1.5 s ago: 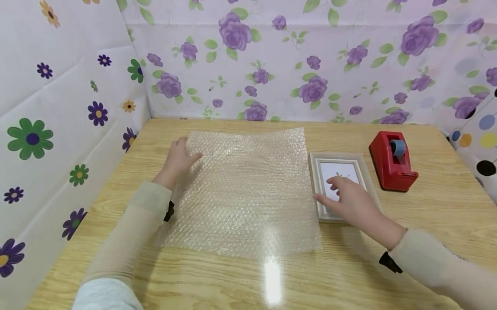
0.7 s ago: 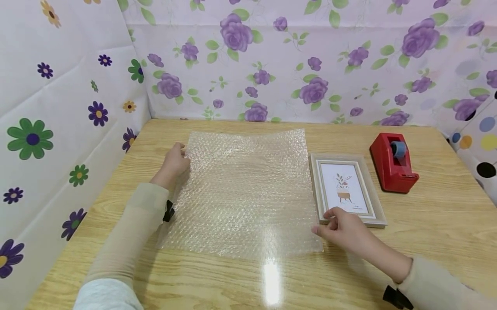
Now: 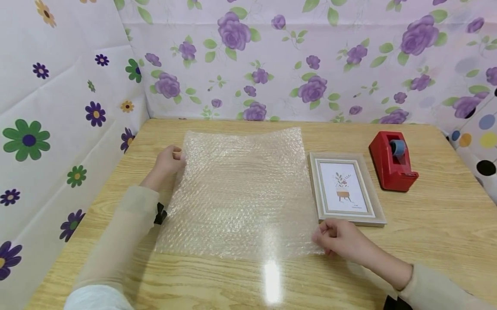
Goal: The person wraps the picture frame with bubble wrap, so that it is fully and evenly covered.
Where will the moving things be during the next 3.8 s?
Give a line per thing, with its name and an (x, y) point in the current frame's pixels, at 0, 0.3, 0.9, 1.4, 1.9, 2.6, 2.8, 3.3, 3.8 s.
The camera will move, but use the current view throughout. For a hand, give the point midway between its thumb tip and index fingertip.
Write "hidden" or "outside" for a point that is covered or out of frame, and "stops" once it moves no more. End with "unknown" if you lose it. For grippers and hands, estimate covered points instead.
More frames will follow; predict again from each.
clear bubble wrap sheet: (242, 190) (241, 191) (243, 193) (246, 192) (246, 194) (250, 195) stops
left hand: (181, 155) (178, 156) (174, 169) (174, 181) (175, 193) (173, 195) (168, 183) stops
right hand: (309, 236) (312, 229) (323, 200) (326, 180) (327, 169) (331, 165) (336, 164) (359, 177) (371, 206)

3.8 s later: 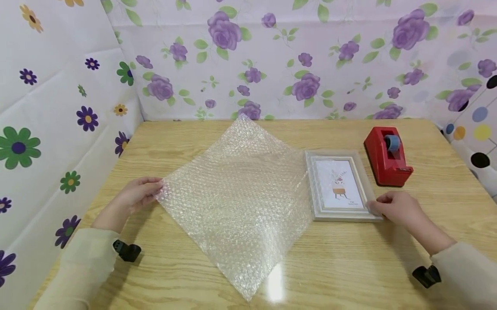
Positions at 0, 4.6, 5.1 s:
clear bubble wrap sheet: (247, 195) (264, 194) (272, 195)
picture frame with deer print: (339, 184) hidden (300, 165)
left hand: (165, 183) (178, 180) (186, 179)

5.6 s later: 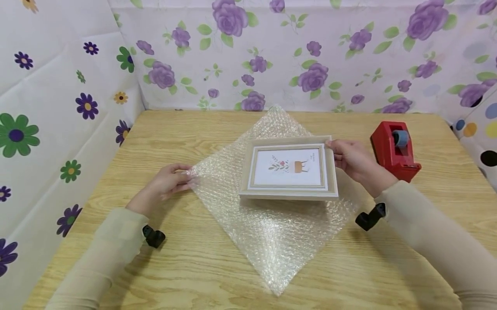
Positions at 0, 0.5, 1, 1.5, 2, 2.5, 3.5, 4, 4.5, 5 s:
picture frame with deer print: (289, 168) (282, 176) stops
right hand: (320, 144) (308, 152) (306, 157) (309, 165) (312, 170) (313, 169) (313, 166) (331, 164) (361, 169) (363, 175)

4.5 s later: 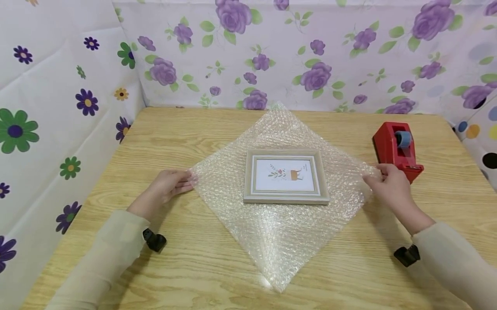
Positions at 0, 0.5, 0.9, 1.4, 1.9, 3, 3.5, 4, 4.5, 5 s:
left hand: (192, 174) (190, 174) (190, 170) (190, 160) (203, 151) (250, 152) (266, 159) (273, 167) (277, 174) (267, 177)
right hand: (364, 169) (366, 176) (362, 183) (360, 186) (359, 185) (361, 182) (360, 179) (358, 171) (347, 167) (340, 167)

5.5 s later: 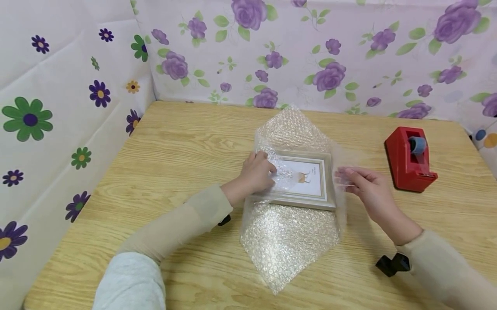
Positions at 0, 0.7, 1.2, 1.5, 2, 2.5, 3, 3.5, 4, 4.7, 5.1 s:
left hand: (271, 178) (271, 180) (271, 180) (268, 183) (259, 187) (257, 193) (259, 193) (255, 201) (245, 204) (252, 208) (251, 202)
right hand: (336, 169) (315, 177) (305, 184) (308, 191) (311, 195) (316, 197) (325, 202) (326, 209) (327, 214) (323, 220) (322, 220)

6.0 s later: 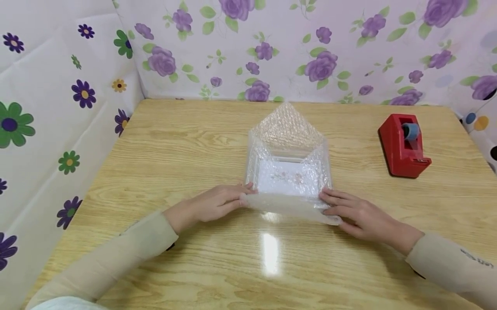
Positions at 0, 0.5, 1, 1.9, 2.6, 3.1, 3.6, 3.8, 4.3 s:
left hand: (248, 198) (244, 202) (244, 198) (249, 188) (249, 187) (250, 184) (253, 192) (256, 191) (258, 187)
right hand: (322, 215) (327, 213) (327, 211) (323, 203) (324, 201) (326, 207) (319, 201) (318, 203) (314, 198)

